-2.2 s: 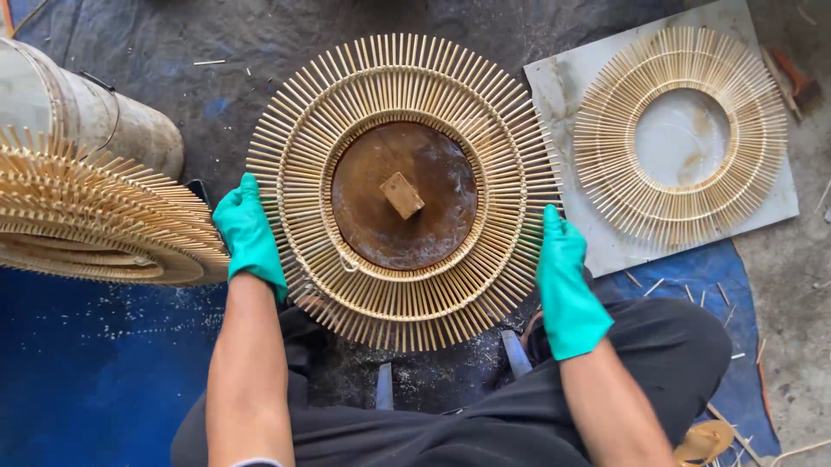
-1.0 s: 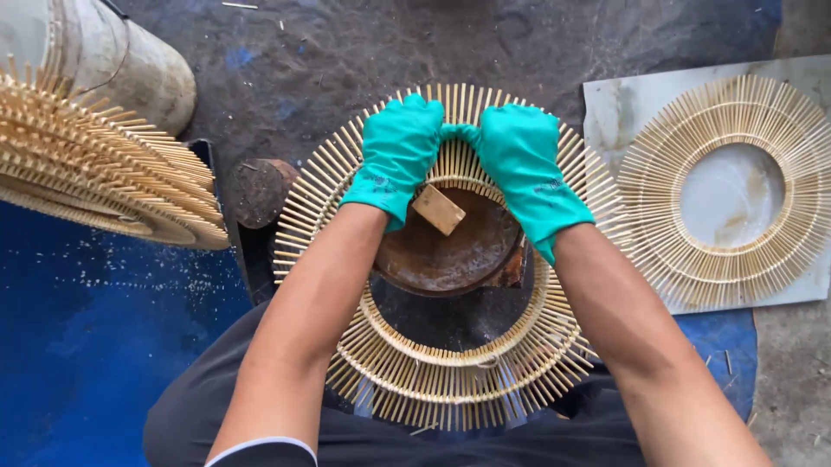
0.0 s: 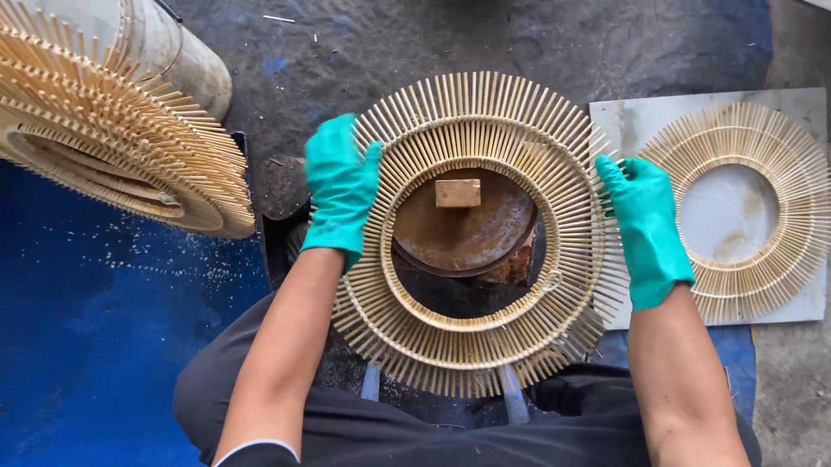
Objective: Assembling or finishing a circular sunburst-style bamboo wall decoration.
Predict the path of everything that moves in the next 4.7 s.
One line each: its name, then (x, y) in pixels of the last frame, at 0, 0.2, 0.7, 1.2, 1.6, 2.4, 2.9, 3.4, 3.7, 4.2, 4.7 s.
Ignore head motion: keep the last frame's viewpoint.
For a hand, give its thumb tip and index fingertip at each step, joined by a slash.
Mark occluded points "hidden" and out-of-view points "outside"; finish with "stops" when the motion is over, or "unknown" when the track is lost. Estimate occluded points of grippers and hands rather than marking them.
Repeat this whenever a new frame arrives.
large bamboo sunburst ring: (467, 236) (459, 229) (461, 212) (462, 223) (457, 229) (459, 188) (461, 189) (442, 173) (440, 177) (455, 177) (451, 187)
left hand: (386, 146)/(353, 117) (436, 121)/(413, 112) (436, 107)/(409, 111) (429, 122)/(405, 123) (421, 122)/(397, 122) (327, 135)/(323, 161) (310, 188)/(323, 207) (305, 228)/(297, 220) (289, 223)/(308, 242) (307, 222)/(323, 224) (403, 152)/(375, 133)
right hand: (602, 161)/(608, 175) (548, 122)/(571, 131) (468, 104)/(506, 102) (465, 118)/(502, 111) (444, 122)/(486, 115) (624, 221)/(613, 240) (599, 240)/(582, 253) (610, 225)/(581, 228) (604, 222)/(575, 226) (600, 226)/(582, 228) (585, 201)/(608, 199)

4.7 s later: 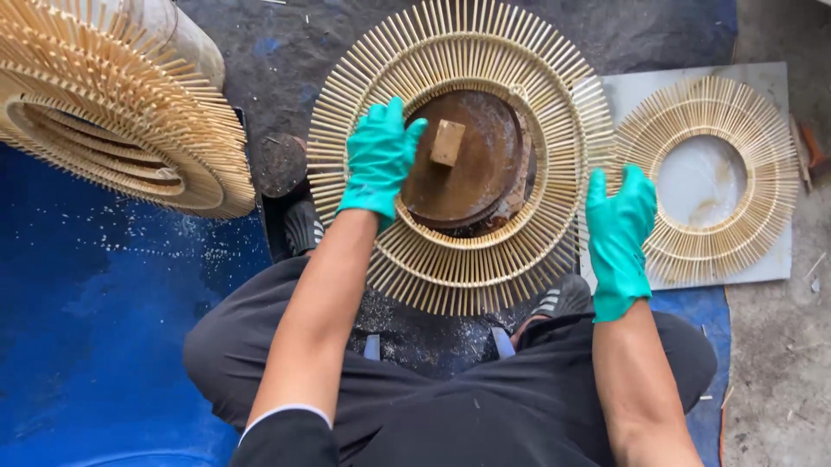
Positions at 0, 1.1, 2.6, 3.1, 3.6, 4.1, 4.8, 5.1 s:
large bamboo sunburst ring: (462, 157) (468, 141) (443, 170) (447, 163) (453, 147) (433, 145) (440, 151) (443, 141)
left hand: (419, 120)/(391, 103) (399, 94)/(387, 102) (427, 97)/(399, 95) (426, 93)/(402, 98) (383, 102)/(373, 110) (286, 143)/(284, 150) (318, 128)/(297, 108) (402, 83)/(403, 56)
right hand: (591, 171)/(611, 169) (605, 94)/(633, 79) (453, 93)/(488, 99) (456, 84)/(490, 92) (602, 153)/(604, 168) (579, 117)/(579, 111) (573, 144)/(576, 160) (584, 126)/(596, 136)

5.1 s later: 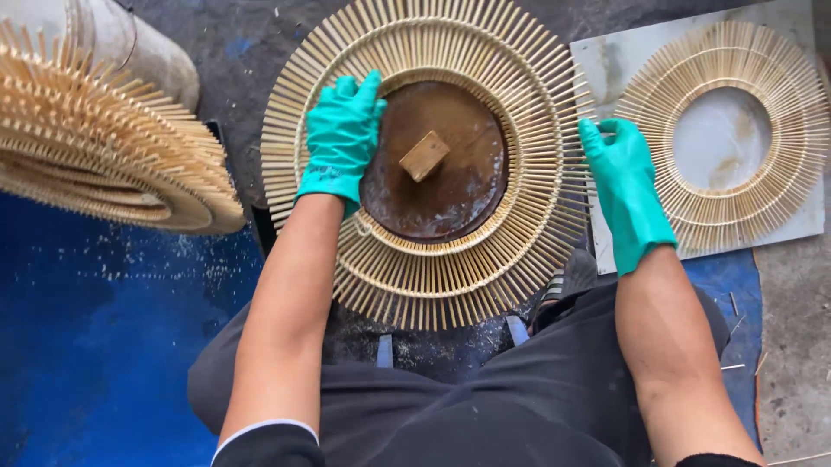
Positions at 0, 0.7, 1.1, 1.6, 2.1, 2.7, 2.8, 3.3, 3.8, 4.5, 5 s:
large bamboo sunburst ring: (428, 160) (430, 162) (421, 147) (421, 147) (422, 143) (423, 92) (428, 89) (433, 93) (455, 74) (425, 110) (425, 110)
brown round disc with wooden block handle: (428, 161) (428, 162) (411, 148) (415, 142) (425, 138) (420, 93) (425, 91) (427, 95) (447, 78) (425, 84) (425, 84)
thin flat bamboo strip: hidden hidden hidden hidden hidden (562, 308) (560, 313) (566, 324) (579, 318) (752, 351) outside
long dark metal blade tool: hidden hidden hidden hidden hidden (540, 294) (540, 294) (547, 297) (583, 347) outside outside
left hand: (376, 104)/(372, 75) (344, 136)/(351, 99) (313, 185)/(234, 140) (311, 203)/(244, 154) (442, 212)/(382, 138) (392, 171)/(356, 89) (400, 170)/(363, 87) (412, 167)/(353, 82) (430, 158)/(376, 68) (541, 225)/(534, 146) unknown
right hand: (584, 126)/(600, 131) (504, 123)/(524, 136) (557, 131)/(572, 119) (547, 121)/(564, 114) (613, 108)/(640, 91) (567, 343)/(568, 354) (558, 332)/(559, 344) (543, 289)/(540, 301) (597, 315)/(588, 318) (789, 357)/(788, 359) outside

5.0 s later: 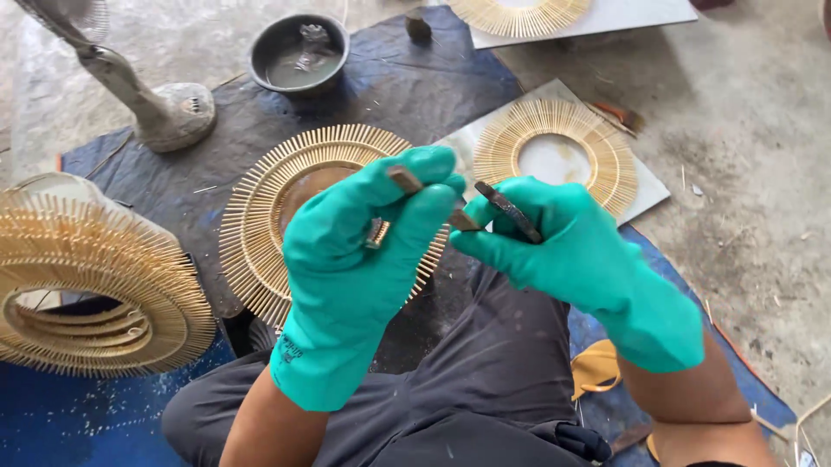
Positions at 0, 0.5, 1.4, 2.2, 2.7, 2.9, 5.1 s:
large bamboo sunburst ring: (331, 227) (331, 227) (331, 227) (322, 245) (323, 234) (324, 235) (325, 259)
brown round disc with wooden block handle: (325, 204) (325, 204) (325, 204) (327, 249) (326, 241) (325, 241) (339, 248)
thin flat bamboo strip: (434, 197) (283, 249) (388, 254) (468, 194) (465, 213) (467, 216) (372, 273)
long dark metal blade tool: (513, 214) (539, 210) (400, 244) (454, 170) (454, 188) (457, 194) (390, 252)
left hand: (439, 210)/(426, 176) (246, 239)/(243, 217) (345, 266)/(341, 245) (343, 281)/(298, 252) (345, 275)/(296, 236) (343, 277)/(296, 234) (340, 260)/(318, 240)
right hand: (468, 243)/(478, 227) (494, 229)/(493, 209) (402, 264)/(405, 278) (452, 187)/(464, 189) (446, 202)/(460, 204) (449, 206)/(462, 209) (373, 256)/(370, 255)

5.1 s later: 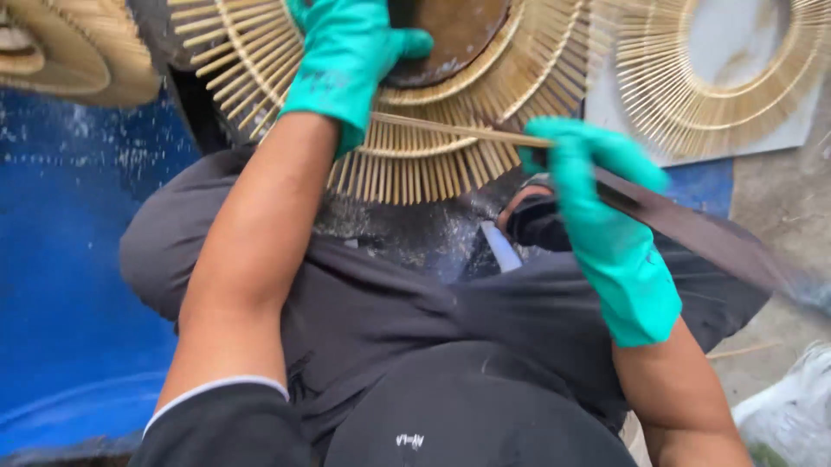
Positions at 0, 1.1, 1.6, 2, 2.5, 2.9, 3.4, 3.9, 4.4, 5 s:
large bamboo sunburst ring: (403, 39) outside outside outside outside outside outside outside outside outside
brown round disc with wooden block handle: (422, 19) outside outside outside outside outside outside outside outside outside
thin flat bamboo strip: (500, 135) (640, 86) (664, 92) (646, 83) (641, 145) (562, 190) (557, 205) (555, 208) (625, 114) (616, 152)
long dark metal blade tool: (675, 223) (682, 80) (712, 87) (683, 85) (668, 184) (584, 233) (585, 238) (587, 232) (661, 114) (666, 168)
left hand: (426, 54)/outside (429, 78)/outside (408, 85)/outside (430, 83)/outside (437, 76)/outside (432, 71)/outside (426, 74)/outside stops
right hand: (565, 150)/(553, 137) (641, 78)/(641, 95) (665, 82)/(668, 96) (653, 74)/(657, 89) (673, 143)/(648, 130) (598, 193)/(574, 171) (595, 201)/(573, 177) (600, 191)/(580, 166) (625, 113)/(711, 73) (664, 144)/(664, 115)

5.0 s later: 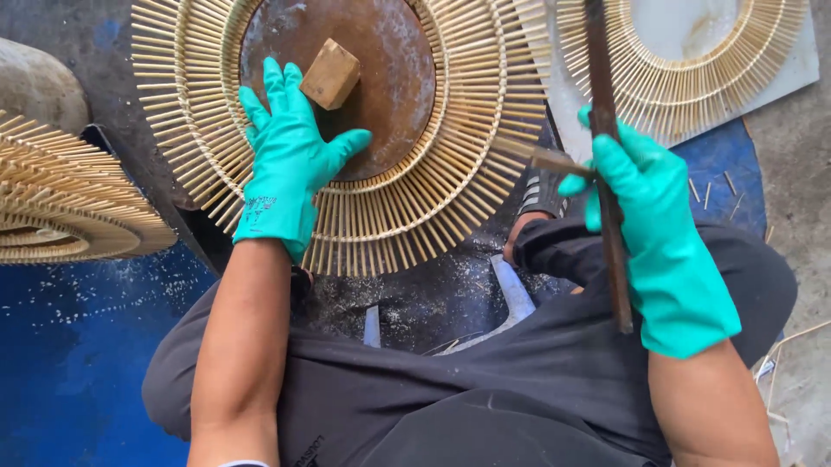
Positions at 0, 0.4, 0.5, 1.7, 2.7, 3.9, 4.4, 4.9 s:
large bamboo sunburst ring: (339, 88) (348, 87) (348, 89) (350, 83) (348, 78) (344, 78) (350, 83) (355, 82)
thin flat bamboo strip: (556, 161) (586, 101) (581, 104) (514, 225) (620, 93) (465, 250) (513, 242) (543, 200)
long dark metal blade tool: (608, 162) (620, 94) (603, 96) (551, 248) (650, 109) (515, 252) (548, 265) (584, 223)
left hand: (366, 146)/(290, 62) (368, 157)/(293, 60) (368, 157)/(295, 58) (367, 154)/(298, 60) (369, 150)/(294, 59) (359, 156)/(295, 55) (361, 156)/(296, 50) (353, 159)/(307, 61)
right hand: (593, 144)/(591, 111) (585, 98)/(649, 38) (574, 102)/(632, 37) (547, 214)/(533, 190) (604, 101)/(691, 20) (509, 246)/(502, 206) (545, 226)/(524, 209) (579, 203)/(582, 164)

